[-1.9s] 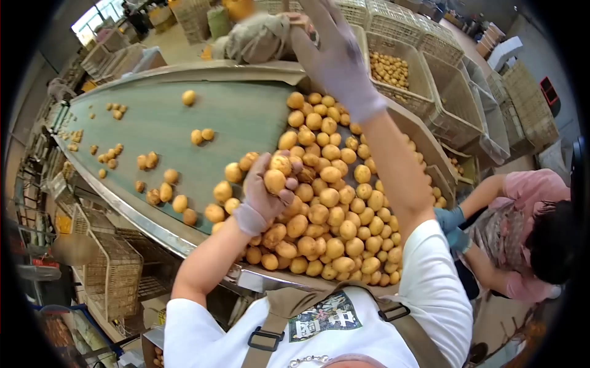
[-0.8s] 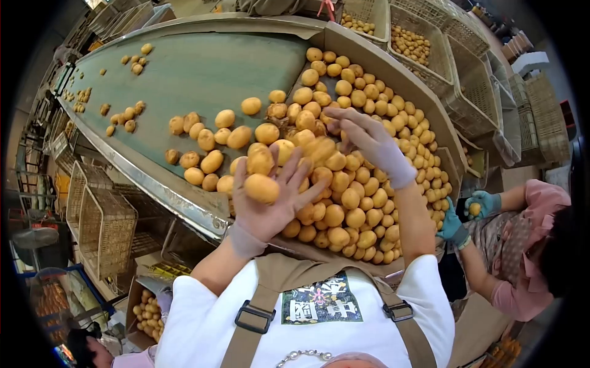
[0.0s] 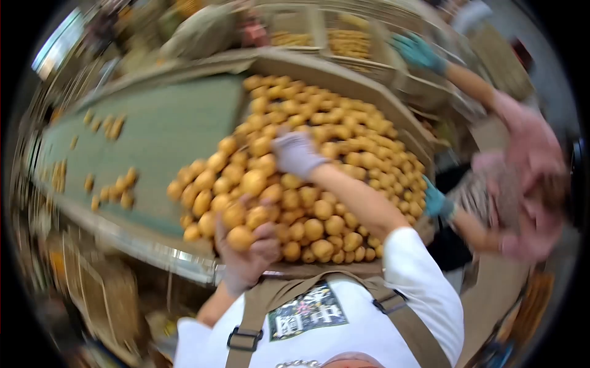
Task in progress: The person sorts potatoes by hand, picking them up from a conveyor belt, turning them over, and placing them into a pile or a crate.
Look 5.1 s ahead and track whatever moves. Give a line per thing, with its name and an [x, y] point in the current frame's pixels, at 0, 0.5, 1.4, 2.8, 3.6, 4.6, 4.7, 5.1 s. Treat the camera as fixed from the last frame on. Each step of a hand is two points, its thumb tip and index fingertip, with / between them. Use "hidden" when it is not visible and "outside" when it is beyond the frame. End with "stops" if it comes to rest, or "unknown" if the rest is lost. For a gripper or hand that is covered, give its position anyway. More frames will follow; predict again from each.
handful of yellow potatoes: [242, 225] [239, 239] hidden hidden hidden hidden hidden hidden
yellow potato: [281, 140] [419, 143] hidden hidden hidden hidden hidden hidden
handful of blemished potatoes: hidden hidden hidden hidden hidden hidden [257, 129] [210, 137]
oval yellow potato: hidden hidden hidden hidden hidden [289, 157] [289, 157] [287, 139]
left hand: [219, 213]/[244, 197] [211, 231]/[241, 214] [162, 290]/[153, 289] [192, 8]/outside [276, 164]/[276, 158] [241, 141]/[246, 126] [249, 129]/[254, 121] [213, 144]/[209, 125]
right hand: [280, 156]/[278, 150] [389, 150]/[401, 132] [316, 184]/[318, 163] [335, 200]/[341, 171] [360, 197]/[365, 180] [332, 177]/[330, 163] [299, 159]/[296, 145] [293, 138]/[291, 130]

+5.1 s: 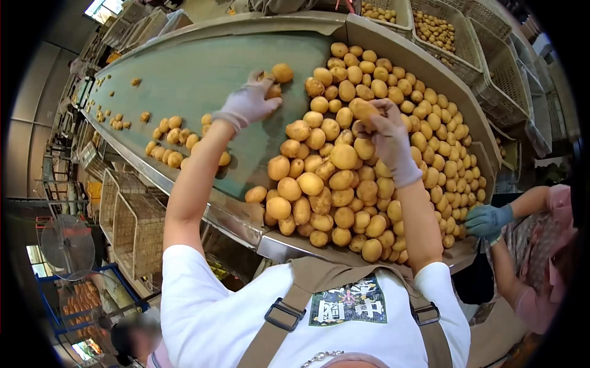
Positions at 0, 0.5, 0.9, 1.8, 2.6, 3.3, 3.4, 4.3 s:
handful of blemished potatoes: [271, 89] [291, 140] [268, 185] [258, 184] hidden hidden hidden hidden
oval yellow potato: [365, 111] [316, 152] [275, 200] [251, 190] hidden hidden hidden hidden
round yellow potato: hidden hidden [322, 94] [304, 191] hidden hidden hidden hidden
handful of small potatoes: hidden hidden hidden hidden hidden hidden [335, 212] [309, 169]
left hand: [273, 97]/[272, 76] [270, 132]/[298, 118] [236, 167]/[264, 147] [232, 181]/[257, 158] [174, 243]/[165, 237] [319, 224]/[322, 210] [326, 220]/[327, 205] [308, 149]/[329, 145]
right hand: [373, 112]/[371, 102] [341, 134]/[330, 109] [316, 95]/[316, 85] [300, 207]/[297, 171] [369, 175]/[356, 157] [398, 167]/[395, 159] [406, 173]/[404, 163] [359, 119]/[351, 104]

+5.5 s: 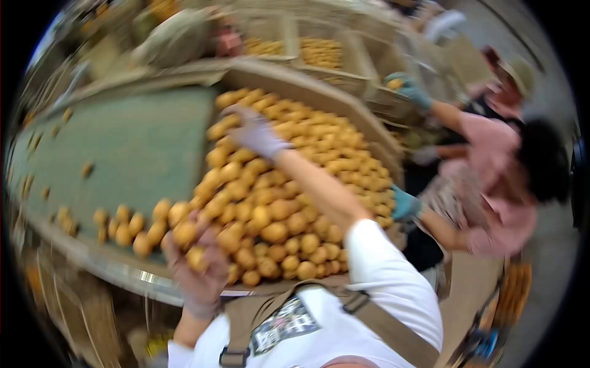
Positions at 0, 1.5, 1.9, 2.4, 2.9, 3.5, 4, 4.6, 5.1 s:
handful of small potatoes: [191, 245] [140, 329] hidden hidden hidden hidden hidden hidden hidden
spotted yellow potato: hidden [192, 220] [220, 204] [433, 164] hidden hidden hidden hidden hidden
handful of scabby potatoes: hidden hidden hidden hidden hidden [244, 279] [231, 283] [196, 270] [182, 296]
left hand: [166, 237]/[191, 214] [128, 340]/[121, 319] [135, 320]/[128, 314] [248, 250]/[250, 220] [268, 283]/[274, 255] [232, 257]/[250, 255] [195, 260]/[216, 235] [169, 260]/[188, 235] [154, 292]/[163, 269]
right hand: [230, 132]/[227, 115] [257, 210]/[247, 194] [214, 205]/[212, 189] [374, 144]/[393, 120] [269, 197]/[265, 182] [262, 193]/[256, 181] [210, 211]/[201, 195] [211, 182]/[199, 174] [198, 221]/[184, 206]

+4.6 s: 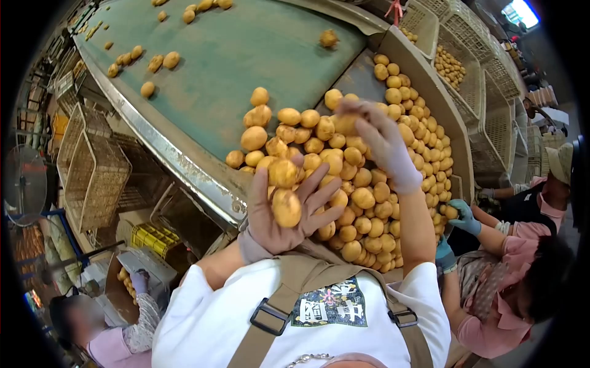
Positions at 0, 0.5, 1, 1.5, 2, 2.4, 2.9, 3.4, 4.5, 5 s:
handful of scabby potatoes: [285, 191] [247, 209] [236, 203] [276, 199] [252, 203] [221, 219] [152, 234] hidden hidden hidden
small yellow potato: hidden [308, 139] [447, 69] hidden hidden hidden hidden hidden hidden hidden
blemished yellow potatoes: hidden hidden hidden [320, 108] [313, 128] [302, 150] [146, 246] hidden hidden hidden
handful of rough potatoes: hidden hidden hidden hidden hidden hidden hidden [230, 177] [294, 215] [285, 203]
left hand: [260, 165]/[301, 153] [214, 189]/[248, 171] [205, 190]/[234, 171] [237, 179]/[271, 165] [212, 190]/[242, 165] [181, 214]/[201, 188] [136, 244]/[144, 232] [231, 198]/[228, 171] [285, 188]/[318, 172] [268, 169]/[315, 164]
right hand: [356, 120]/[344, 106] [302, 146]/[296, 125] [415, 109]/[411, 91] [315, 108]/[309, 92] [303, 136]/[310, 111] [299, 161]/[291, 142] [152, 243]/[141, 207] [356, 177]/[352, 152] [355, 118]/[348, 106] [382, 110]/[388, 97]

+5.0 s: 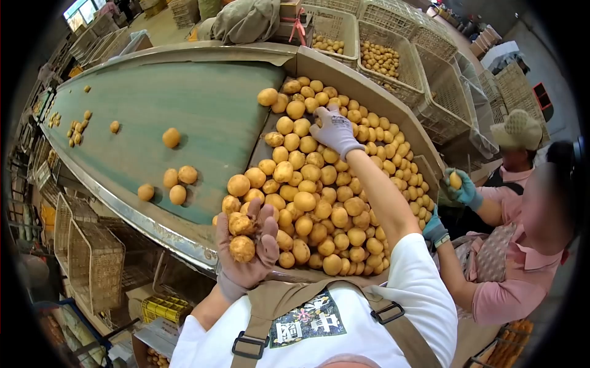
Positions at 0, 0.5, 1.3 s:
handful of rough potatoes: [242, 236] [250, 226] [246, 225]
left hand: [221, 213]/[255, 197] [220, 211]/[246, 193] [211, 210]/[239, 193]
right hand: [314, 128]/[317, 113] [269, 152]/[270, 139] [277, 95]/[280, 90]

